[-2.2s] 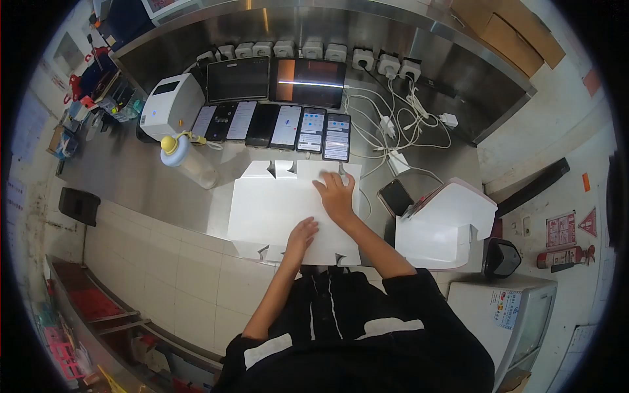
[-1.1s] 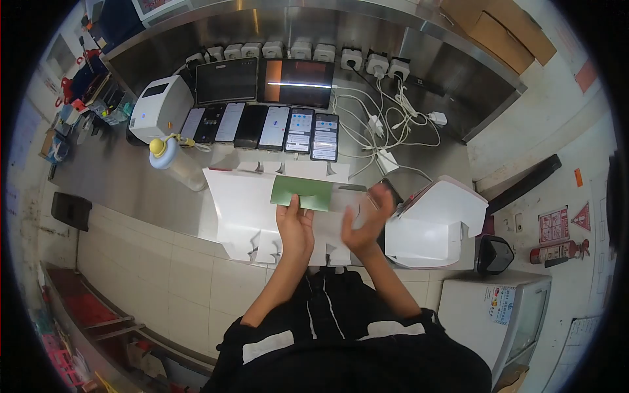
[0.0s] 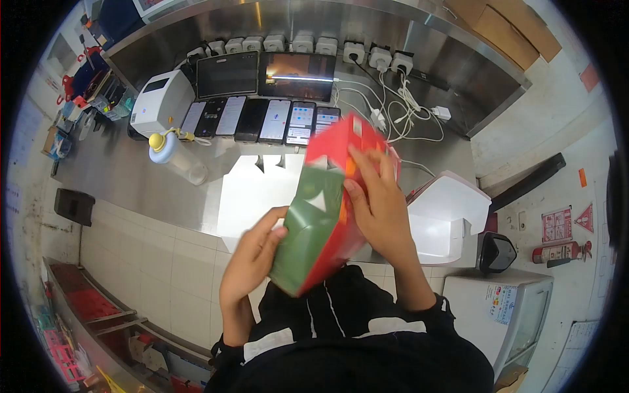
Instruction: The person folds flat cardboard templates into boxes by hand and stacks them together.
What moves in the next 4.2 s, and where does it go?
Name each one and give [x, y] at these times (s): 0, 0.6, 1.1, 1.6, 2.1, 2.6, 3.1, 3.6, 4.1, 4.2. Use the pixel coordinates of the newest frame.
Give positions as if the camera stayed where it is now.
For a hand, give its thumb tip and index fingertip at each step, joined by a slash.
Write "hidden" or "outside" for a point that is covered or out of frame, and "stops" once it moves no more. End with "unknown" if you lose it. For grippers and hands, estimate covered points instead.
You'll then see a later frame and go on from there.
red and green cardboard box template: [329, 204] [320, 222] [329, 176] [304, 166] [487, 211] [457, 221] [447, 221] stops
red and green cardboard box template: [260, 195] [260, 195] [260, 195] [260, 195] [260, 195] [260, 195] [260, 195] [260, 195] [285, 208] [285, 208]
left hand: [285, 227]/[293, 210] [299, 234]/[259, 185] [299, 251]/[318, 240] [309, 259]/[309, 243] [374, 277]/[399, 307] [400, 249]/[407, 232] [390, 217]/[394, 205] [307, 226]/[300, 209] [311, 203]/[306, 194] [312, 206]/[307, 195]
right hand: [353, 185]/[360, 154] [365, 202]/[373, 187] [365, 220]/[363, 211] [353, 235]/[394, 208] [456, 217]/[463, 212] [456, 241]/[467, 244] [463, 234]/[476, 234] [311, 173]/[318, 153] [322, 182]/[316, 161] [322, 183]/[316, 160]

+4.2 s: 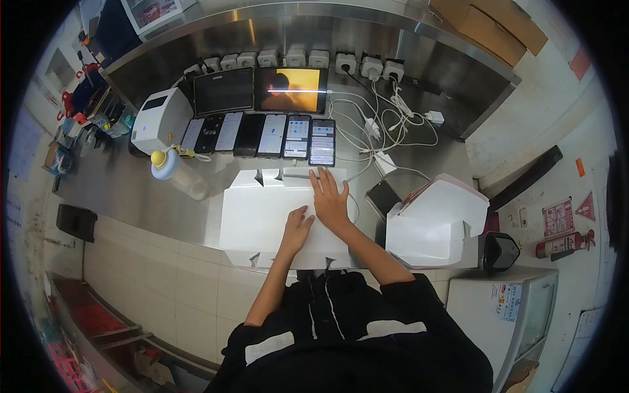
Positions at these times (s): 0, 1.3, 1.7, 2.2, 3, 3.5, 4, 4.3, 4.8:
red and green cardboard box template: [283, 218] [256, 208] [329, 225] [321, 226] [347, 169] [440, 218] [433, 225] stops
left hand: [311, 216]/[306, 206] [295, 216]/[286, 197] [289, 240]/[300, 223] [302, 275]/[291, 245] [356, 267]/[384, 276] [408, 271]/[423, 254] [391, 250]/[397, 242] [371, 227]/[377, 222] [292, 221]/[294, 218]
right hand: [320, 193]/[312, 171] [315, 225]/[308, 211] [346, 187]/[348, 173] [371, 235]/[369, 227] [373, 234]/[377, 216] [453, 239]/[460, 243] [453, 243]/[468, 242] [434, 234]/[447, 228] [307, 194]/[310, 172]

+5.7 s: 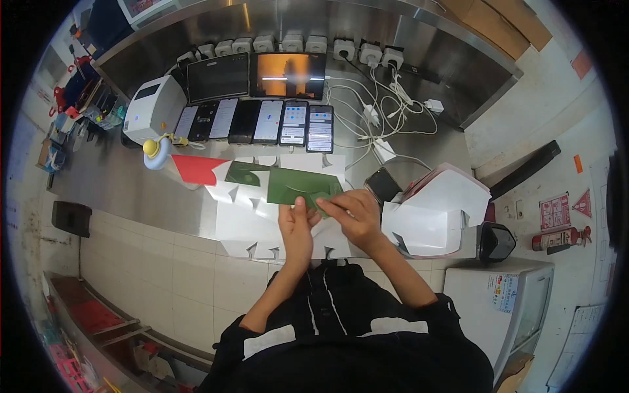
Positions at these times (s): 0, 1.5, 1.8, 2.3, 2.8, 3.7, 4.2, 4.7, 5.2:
red and green cardboard box template: [270, 192] [330, 192] [311, 172] [471, 208] [448, 220] [437, 218] stops
left hand: [296, 198]/[298, 185] [326, 265]/[330, 243] [338, 251]/[335, 233] [405, 286]/[434, 291] [418, 254]/[422, 234] [403, 237]/[402, 229] [382, 212]/[378, 205] [383, 225]/[382, 208] [391, 231]/[386, 221]
right hand: [331, 215]/[322, 201] [368, 215]/[369, 208] [359, 234]/[388, 205] [458, 219]/[466, 216] [461, 225]/[472, 223] [448, 227]/[461, 234] [427, 220]/[433, 221] [391, 220]/[406, 220] [456, 231]/[470, 237]

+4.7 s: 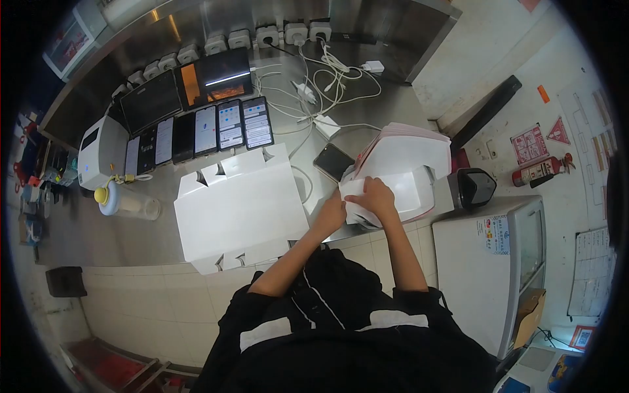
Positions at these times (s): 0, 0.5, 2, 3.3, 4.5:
red and green cardboard box template: [242, 208] [242, 208] [242, 208] [235, 213] [219, 184]
left hand: [343, 203]/[338, 185] [353, 207]/[346, 197] [290, 215]/[280, 202] [256, 211]/[252, 199] [234, 221]/[221, 194]
right hand: [349, 195]/[366, 191] [424, 189]/[441, 192] [280, 173]/[281, 153] [255, 179]/[248, 172] [264, 194]/[253, 169]

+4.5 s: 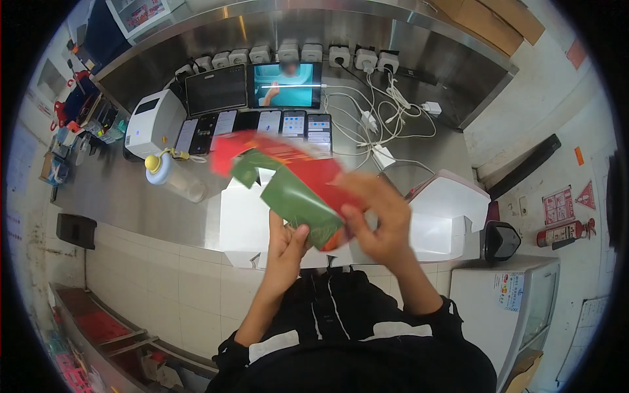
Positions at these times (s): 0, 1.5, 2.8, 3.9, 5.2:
red and green cardboard box template: [293, 187] [369, 157] [441, 216] stops
red and green cardboard box template: [246, 224] [246, 224] [246, 224] [260, 209] [307, 202]
left hand: [303, 224]/[293, 196] [373, 267]/[404, 291] [350, 255]/[359, 238] [292, 220]/[288, 204] [299, 258]/[300, 239]
right hand: [345, 207]/[342, 182] [393, 231]/[398, 206] [312, 174]/[316, 156] [346, 221]/[330, 212] [346, 232]/[341, 224]

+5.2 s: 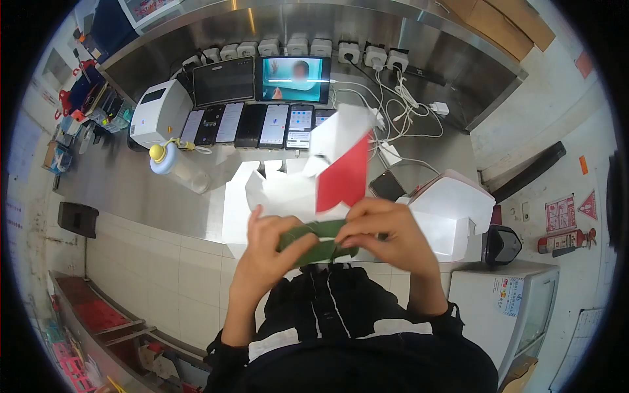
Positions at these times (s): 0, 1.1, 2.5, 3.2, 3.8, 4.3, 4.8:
red and green cardboard box template: [314, 196] [459, 214] [443, 221] stops
red and green cardboard box template: [239, 206] [239, 206] [239, 206] [286, 210] [273, 203] [336, 232] [322, 213]
left hand: [303, 253]/[305, 234] [412, 313]/[438, 317] [313, 218]/[322, 215] [294, 203]/[291, 189] [309, 214]/[301, 193] [282, 234]/[291, 228] [315, 273]/[315, 252]
right hand: [353, 229]/[348, 220] [464, 237]/[468, 238] [313, 179]/[315, 156] [353, 201]/[359, 182] [331, 220]/[325, 201] [340, 201]/[344, 179] [365, 233]/[360, 225]

